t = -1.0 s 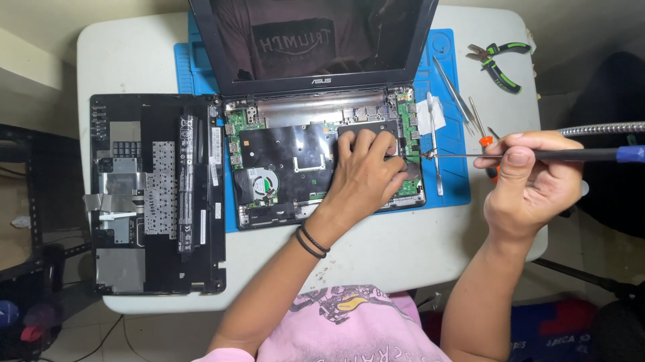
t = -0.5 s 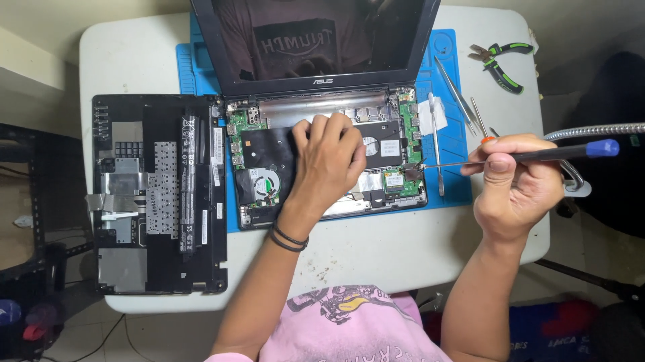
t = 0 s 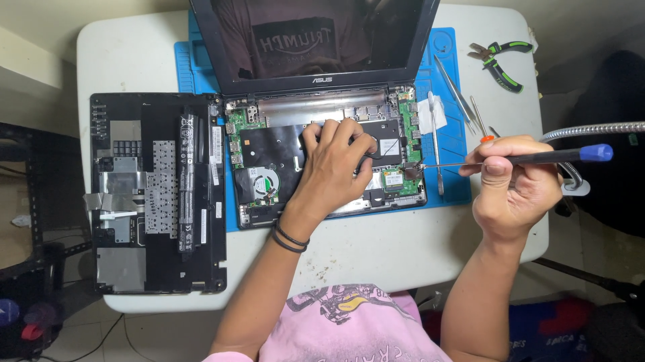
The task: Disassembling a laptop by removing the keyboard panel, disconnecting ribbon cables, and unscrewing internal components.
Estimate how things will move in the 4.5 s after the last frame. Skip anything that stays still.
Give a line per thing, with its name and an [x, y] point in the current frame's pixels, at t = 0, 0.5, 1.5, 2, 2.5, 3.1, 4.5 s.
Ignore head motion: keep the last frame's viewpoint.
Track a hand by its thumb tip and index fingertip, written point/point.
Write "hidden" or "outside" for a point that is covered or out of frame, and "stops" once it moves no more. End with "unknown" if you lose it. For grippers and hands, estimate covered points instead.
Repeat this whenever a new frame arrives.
long screwdriver with black handle and blue cap: [518, 159] [504, 159] [468, 123] [491, 126] [491, 120] [490, 118] [487, 116]
left hand: [364, 158]/[369, 154] [388, 154]/[398, 141] [482, 134]/[493, 119] [482, 138]/[486, 122] [476, 131]/[480, 118] [474, 132]/[482, 115] [469, 129]/[482, 113]
right hand: [496, 155]/[486, 154] [480, 159]/[462, 156] [440, 146]/[440, 141] [442, 152]/[434, 137] [452, 141]/[457, 107] [452, 130]/[440, 151] [452, 129]/[437, 129]

